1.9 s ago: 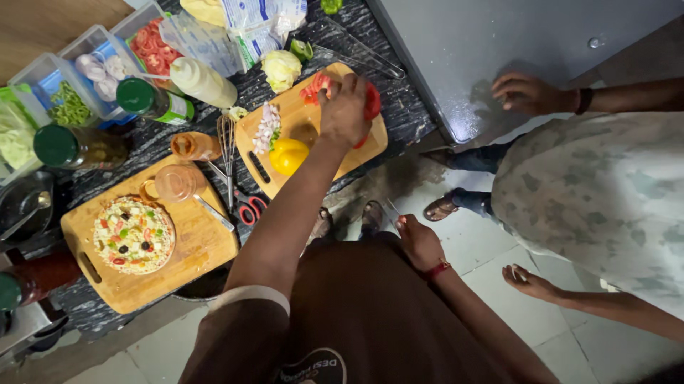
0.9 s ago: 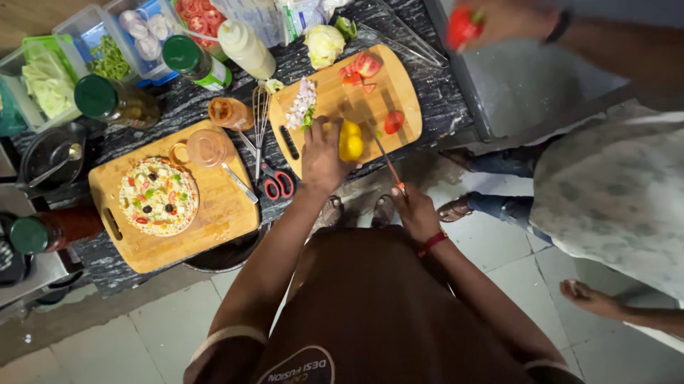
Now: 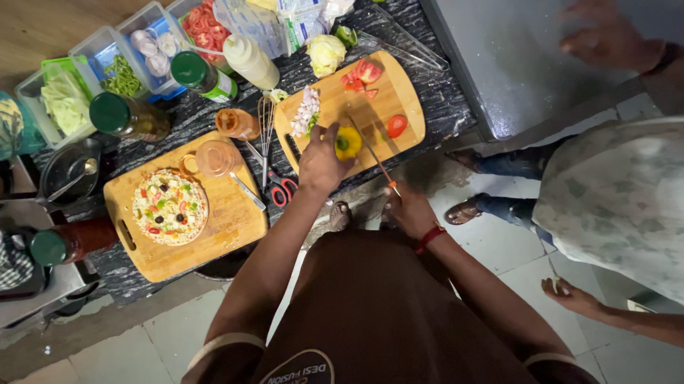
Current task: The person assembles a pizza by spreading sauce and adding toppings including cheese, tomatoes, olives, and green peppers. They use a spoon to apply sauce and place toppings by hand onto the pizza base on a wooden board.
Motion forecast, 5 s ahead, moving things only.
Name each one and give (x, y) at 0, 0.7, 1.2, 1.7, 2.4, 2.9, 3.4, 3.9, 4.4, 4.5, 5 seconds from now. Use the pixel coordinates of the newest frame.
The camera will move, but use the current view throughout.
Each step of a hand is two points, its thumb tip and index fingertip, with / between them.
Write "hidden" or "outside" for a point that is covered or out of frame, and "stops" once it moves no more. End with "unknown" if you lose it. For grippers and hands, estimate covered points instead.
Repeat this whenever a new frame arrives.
orange-handled knife: (375, 158) (370, 159) (366, 159) (372, 165) (446, 213) (471, 205) (428, 181) (379, 174) stops
yellow bell pepper: (345, 143) (343, 140) (341, 139) (342, 136) (429, 110) (441, 78) stops
red bell pepper slice: (397, 126) (397, 126) (397, 126) (397, 126) (397, 126) (397, 126) (349, 151) stops
left hand: (355, 160)/(337, 122) (353, 162)/(338, 125) (351, 161)/(335, 125) (352, 159)/(332, 124) (430, 137)/(423, 93) (399, 120)/(406, 102) (346, 147)/(348, 144) (340, 150)/(338, 147) stops
right hand: (387, 192)/(392, 191) (380, 184)/(383, 187) (376, 194)/(382, 187) (381, 210)/(380, 195) (451, 241)/(451, 245) (468, 239)/(462, 244) (435, 217)/(433, 219) (396, 200)/(404, 205) stops

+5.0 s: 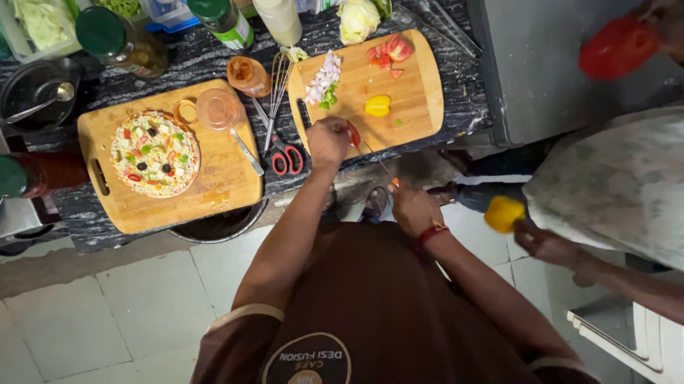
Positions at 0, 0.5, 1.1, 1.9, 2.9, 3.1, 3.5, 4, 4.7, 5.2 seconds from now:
orange-handled knife: (379, 161) (378, 162) (376, 163) (385, 173) (399, 197) (382, 170) (377, 165) (405, 160) (413, 154) (413, 154)
right hand: (394, 193)/(400, 197) (410, 217)/(417, 216) (396, 194)/(403, 196) (401, 209)/(402, 201) (410, 216)/(414, 211) (403, 205)/(409, 202) (392, 191)/(400, 192) (416, 199)/(421, 202) (421, 194)/(426, 199) (420, 191)/(425, 193)

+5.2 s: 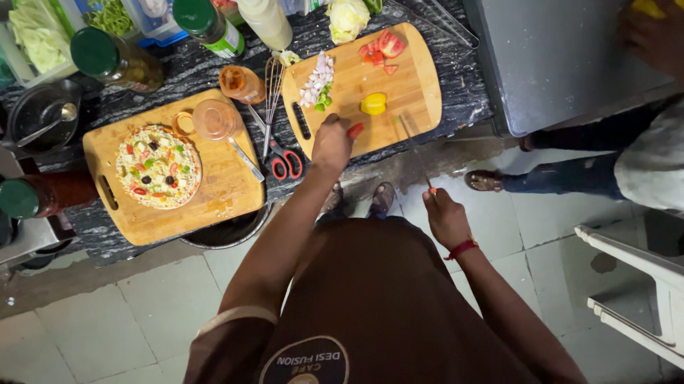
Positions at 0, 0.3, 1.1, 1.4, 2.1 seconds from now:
orange-handled knife: (418, 156) (408, 169) (390, 160) (391, 158) (394, 154)
left hand: (357, 130)/(350, 130) (354, 138)/(352, 127) (362, 130)/(361, 125) (349, 137)/(353, 127) (352, 143)/(350, 130)
right hand: (425, 194)/(431, 195) (419, 196)/(424, 196) (403, 188)/(412, 189) (405, 187)/(416, 188) (410, 184)/(417, 183)

